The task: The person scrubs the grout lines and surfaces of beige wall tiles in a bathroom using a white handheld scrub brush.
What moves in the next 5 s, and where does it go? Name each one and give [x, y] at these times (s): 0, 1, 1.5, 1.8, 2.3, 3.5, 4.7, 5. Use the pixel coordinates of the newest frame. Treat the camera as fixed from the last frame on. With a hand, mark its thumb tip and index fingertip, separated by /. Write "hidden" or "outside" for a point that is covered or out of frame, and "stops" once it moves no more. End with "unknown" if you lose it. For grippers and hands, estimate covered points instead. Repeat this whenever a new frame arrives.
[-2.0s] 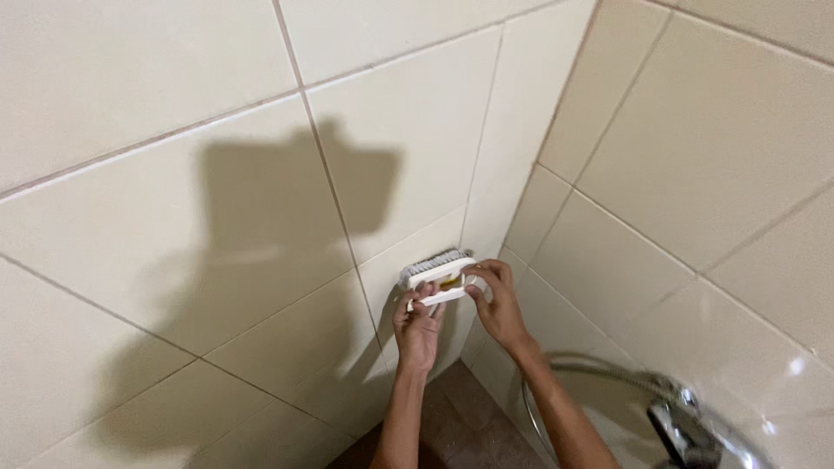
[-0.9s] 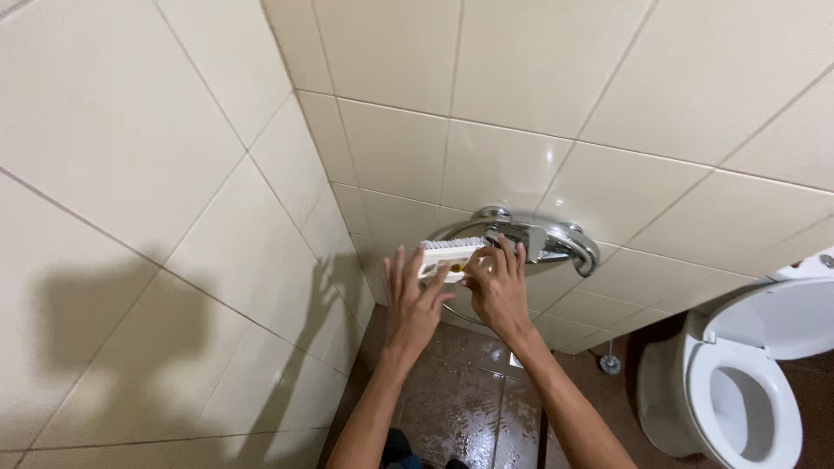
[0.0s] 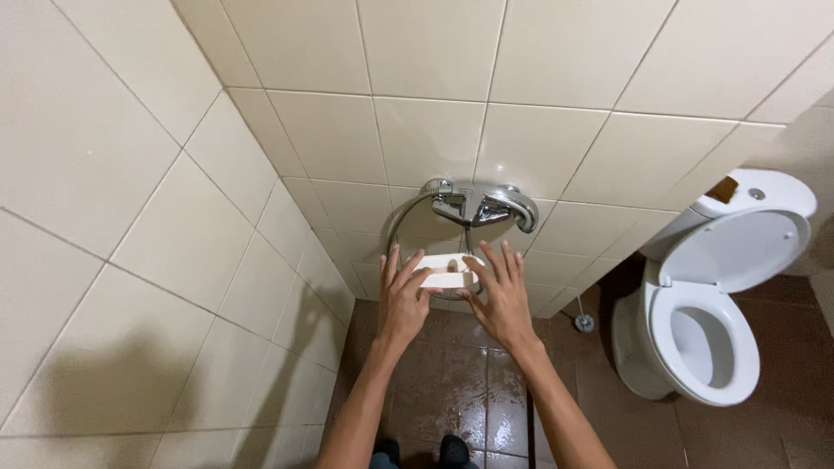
white scrub brush: [446, 271] [383, 280] [419, 292] [458, 297] [484, 310] [471, 174] [491, 179] [512, 179]
left hand: [426, 287]/[429, 273] [373, 296]/[373, 278] [399, 304]/[408, 287] [439, 309]/[446, 292] [468, 323]/[475, 306] [451, 190]/[456, 180] [474, 194]/[475, 188] [498, 192]/[501, 185]
right hand: [461, 294]/[469, 259] [394, 305]/[402, 289] [431, 317]/[438, 298] [470, 322]/[479, 302] [502, 332]/[509, 314] [482, 199]/[483, 185] [500, 203]/[503, 195] [523, 203]/[526, 193]

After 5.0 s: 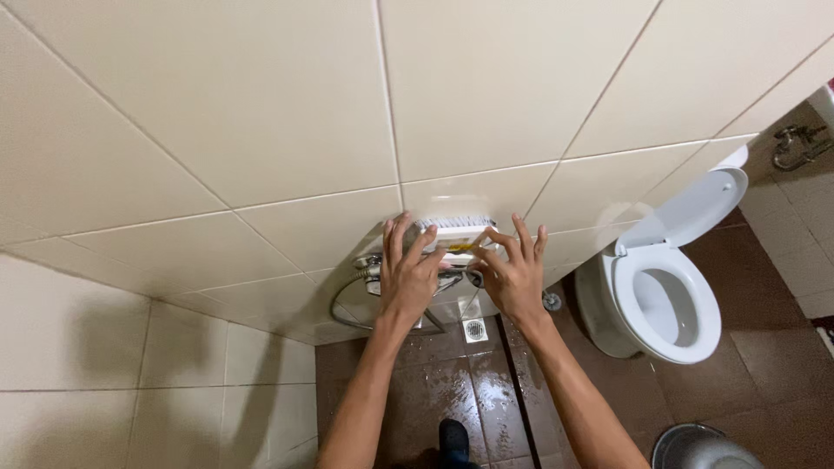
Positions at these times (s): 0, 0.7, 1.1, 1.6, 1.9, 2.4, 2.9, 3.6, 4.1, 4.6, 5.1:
white scrub brush: [455, 240] [361, 248] [422, 239] [445, 237] [380, 247] [393, 242] [478, 227] [352, 246] [410, 239] [480, 238] [395, 247]
left hand: [443, 261]/[444, 252] [348, 275]/[346, 268] [405, 261]/[407, 255] [418, 261]/[426, 256] [361, 274]/[360, 264] [377, 269]/[376, 260] [461, 253]/[463, 245] [337, 277]/[333, 266] [397, 263]/[396, 255] [457, 254]/[466, 255] [380, 274]/[378, 269]
right hand: [475, 264]/[476, 255] [386, 277]/[379, 262] [442, 263]/[444, 254] [463, 265]/[466, 255] [402, 273]/[399, 261] [413, 266]/[417, 258] [495, 256]/[499, 246] [375, 273]/[370, 259] [432, 265]/[430, 251] [496, 264]/[498, 252] [417, 278]/[411, 259]

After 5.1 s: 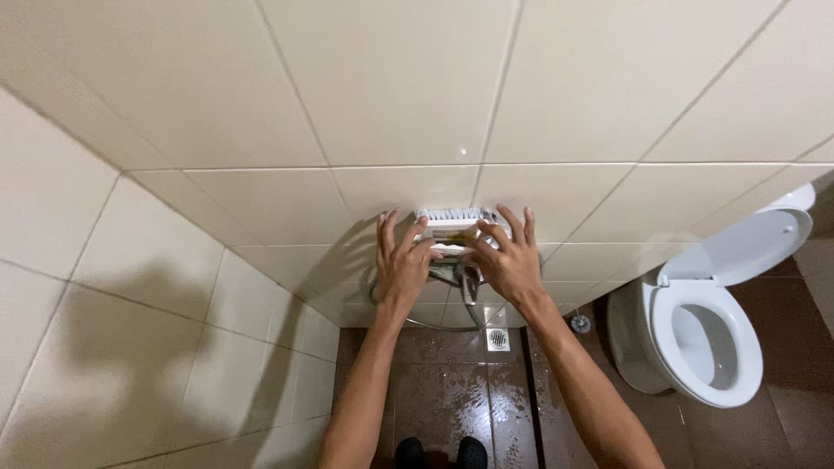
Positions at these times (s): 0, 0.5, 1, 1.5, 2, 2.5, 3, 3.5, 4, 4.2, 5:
white scrub brush: [452, 229] [414, 231] [503, 232] [524, 236] [447, 231] [450, 233] [532, 236] [522, 233] [436, 229] [427, 230] [526, 238]
left hand: [434, 252]/[433, 247] [398, 256]/[395, 246] [484, 253]/[489, 244] [501, 248]/[509, 246] [429, 257]/[429, 250] [433, 256]/[434, 249] [501, 246]/[513, 247] [493, 243]/[505, 241] [417, 253]/[416, 246] [410, 256]/[407, 246] [497, 245]/[511, 244]
right hand: [468, 261]/[466, 242] [435, 261]/[422, 242] [512, 261]/[517, 249] [531, 265]/[538, 254] [466, 261]/[465, 247] [471, 261]/[468, 245] [544, 261]/[548, 251] [533, 260]/[538, 248] [458, 255]/[450, 241] [453, 251]/[439, 242] [538, 265]/[540, 255]

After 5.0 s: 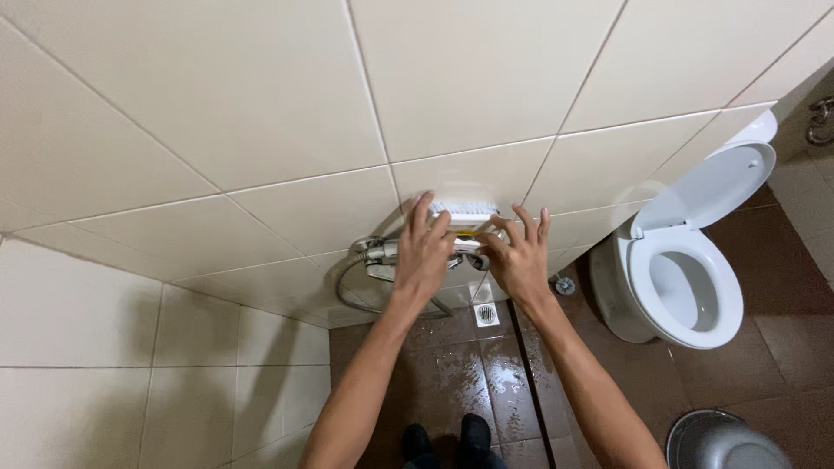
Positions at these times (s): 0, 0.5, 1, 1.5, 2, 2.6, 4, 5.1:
white scrub brush: [464, 225] [473, 224] [399, 234] [372, 237] [419, 229] [494, 292] [399, 304] [382, 303]
left hand: [435, 238]/[448, 235] [447, 240]/[457, 240] [383, 257]/[383, 247] [359, 263]/[360, 257] [403, 251]/[404, 240] [479, 315]/[480, 307] [387, 321]/[388, 315] [370, 316]/[373, 311]
right hand: [481, 251]/[481, 241] [488, 249]/[487, 238] [425, 260]/[418, 248] [398, 263]/[388, 249] [444, 246]/[437, 238] [508, 324]/[514, 310] [406, 320]/[408, 313] [387, 317]/[390, 313]

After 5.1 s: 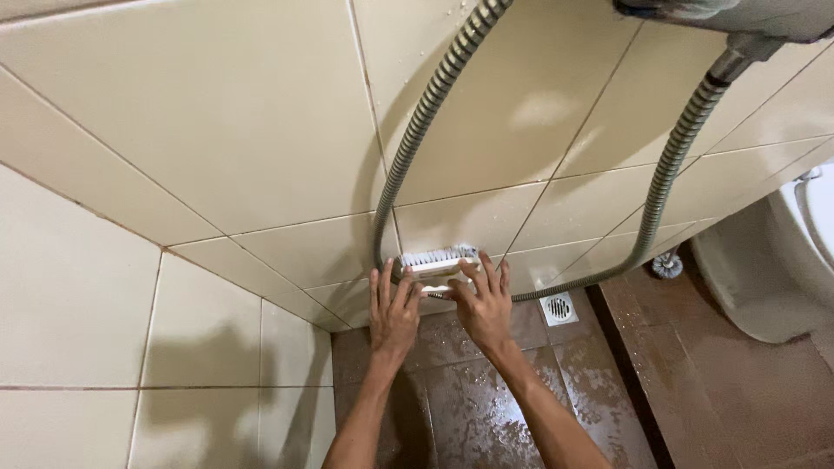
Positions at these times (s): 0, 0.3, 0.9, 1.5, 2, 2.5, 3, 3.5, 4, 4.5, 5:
white scrub brush: [437, 268] [437, 266] [435, 277] [439, 266] [448, 280] [441, 276] [451, 287] [444, 258] [496, 301] [700, 304] [739, 189]
left hand: [413, 294]/[420, 285] [412, 295]/[418, 284] [409, 303]/[419, 291] [416, 293]/[421, 282] [421, 305]/[431, 294] [416, 302]/[422, 294] [419, 311]/[431, 299] [412, 293]/[421, 282] [468, 338]/[468, 325] [667, 353]/[662, 336] [699, 262]/[714, 224]
right hand: [447, 293]/[452, 285] [450, 289]/[451, 280] [446, 297]/[448, 293] [451, 291]/[451, 284] [457, 301]/[461, 296] [451, 297]/[454, 293] [459, 306]/[461, 299] [456, 286]/[459, 278] [516, 343]/[518, 331] [735, 349]/[740, 333] [767, 232]/[777, 215]

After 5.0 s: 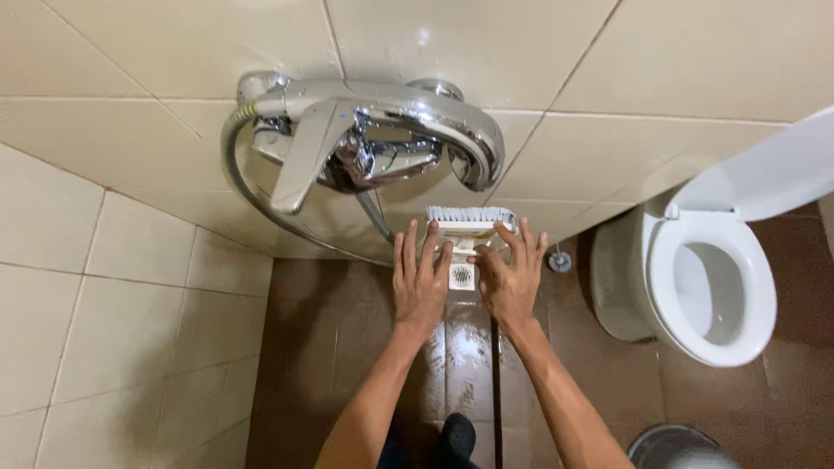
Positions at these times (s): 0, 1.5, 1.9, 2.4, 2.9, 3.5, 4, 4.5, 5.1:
white scrub brush: [469, 229] [558, 172] [541, 189] [576, 150] [563, 124] [557, 187] [565, 177] [537, 200] [526, 212]
left hand: [436, 268]/[445, 248] [522, 214]/[533, 190] [517, 225]/[515, 208] [537, 198]/[537, 181] [514, 169]/[522, 147] [525, 215]/[532, 203] [529, 211]/[534, 202] [508, 221]/[512, 213] [503, 241]/[502, 233]
right hand: [475, 259]/[480, 251] [566, 202]/[577, 194] [551, 218]/[555, 209] [582, 191]/[594, 182] [568, 167]/[579, 150] [571, 216]/[576, 206] [577, 212]/[581, 206] [546, 228]/[550, 220] [541, 239]/[542, 232]

